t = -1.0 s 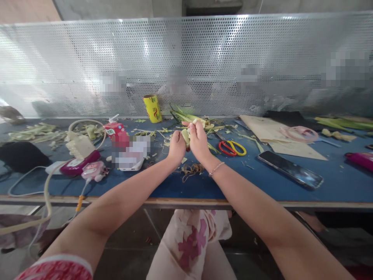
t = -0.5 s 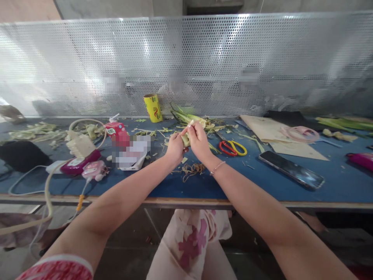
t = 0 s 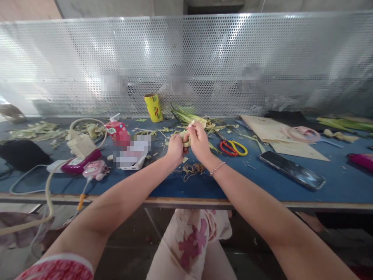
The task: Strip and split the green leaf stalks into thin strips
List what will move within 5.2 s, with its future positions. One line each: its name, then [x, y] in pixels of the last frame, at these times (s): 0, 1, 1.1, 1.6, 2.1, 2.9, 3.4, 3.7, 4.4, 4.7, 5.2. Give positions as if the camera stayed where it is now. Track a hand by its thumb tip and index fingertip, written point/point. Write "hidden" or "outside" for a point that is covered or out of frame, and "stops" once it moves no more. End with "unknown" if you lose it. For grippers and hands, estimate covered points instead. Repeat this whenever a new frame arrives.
left hand: [185, 138]/[183, 139] [181, 132]/[180, 136] [180, 132]/[180, 136] [181, 136]/[181, 137] [179, 134]/[180, 135] [181, 128]/[178, 136] [180, 128]/[180, 132] [181, 129]/[180, 134] [186, 128]/[185, 135] [185, 129]/[185, 133] [183, 132]/[183, 135]

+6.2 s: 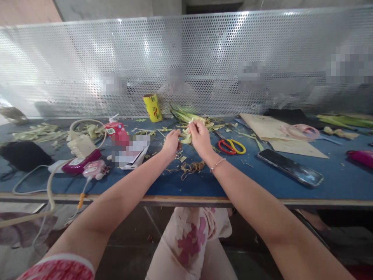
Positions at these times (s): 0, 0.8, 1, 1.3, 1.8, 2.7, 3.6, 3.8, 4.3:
pale green leaf strip piece: [186, 136] [191, 133] [192, 133] [192, 133] [194, 133] stops
left hand: [182, 129]/[180, 134] [193, 136]/[192, 133] [191, 135]/[192, 136] [189, 132]/[186, 131] [190, 136]/[194, 134] [195, 136]/[193, 135] [193, 134]/[197, 131] [193, 135]/[195, 134] [192, 133]/[194, 136]
right hand: [189, 122]/[189, 129] [200, 119]/[199, 127] [197, 120]/[196, 127] [198, 117]/[195, 125] [200, 117]/[197, 124] [204, 115]/[200, 121] stops

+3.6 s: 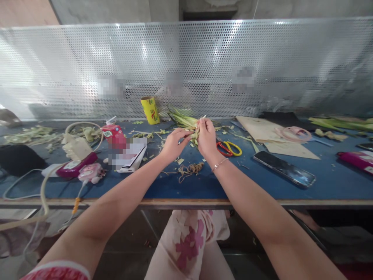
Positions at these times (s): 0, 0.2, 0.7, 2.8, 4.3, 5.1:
left hand: [190, 137]/[194, 134] [191, 137]/[193, 137] [190, 136]/[191, 138] stops

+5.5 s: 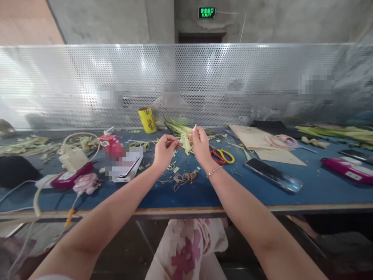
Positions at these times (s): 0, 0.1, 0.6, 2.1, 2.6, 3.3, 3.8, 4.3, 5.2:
pale green leaf strip piece: [186, 142] [186, 143] [187, 146] [187, 144] [188, 144] [190, 145] [192, 146] [194, 148] [188, 147]
left hand: [178, 140]/[175, 141] [177, 140]/[175, 139] [179, 145]/[190, 145] [187, 148]/[190, 149] [183, 149]/[189, 150] [188, 153]/[191, 154] [189, 158]/[191, 159] [193, 166]/[189, 167] [189, 147]/[183, 151]

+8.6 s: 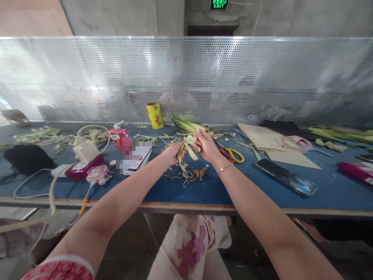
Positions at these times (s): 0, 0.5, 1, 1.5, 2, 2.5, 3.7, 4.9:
left hand: [186, 140]/[187, 145] [183, 138]/[182, 142] [188, 140]/[185, 144] [185, 137]/[182, 141] [186, 137]/[183, 141] [186, 140]/[188, 138] [193, 140]/[188, 144] [187, 133]/[182, 138]
right hand: [197, 129]/[196, 137] [186, 137]/[187, 143] [188, 137]/[190, 143] [187, 135]/[189, 141] [190, 134]/[192, 140] [198, 127]/[199, 137] [188, 139]/[189, 141] [190, 136]/[191, 132]

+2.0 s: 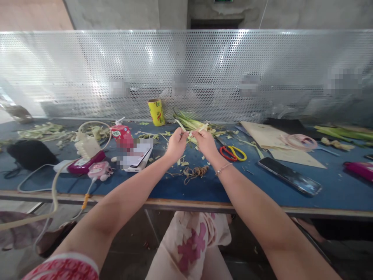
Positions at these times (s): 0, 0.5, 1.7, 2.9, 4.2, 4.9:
right hand: [191, 131]/[194, 137] [200, 124]/[201, 134] [189, 136]/[190, 139] [192, 133]/[193, 129] [189, 137]/[189, 138] [198, 127]/[196, 136]

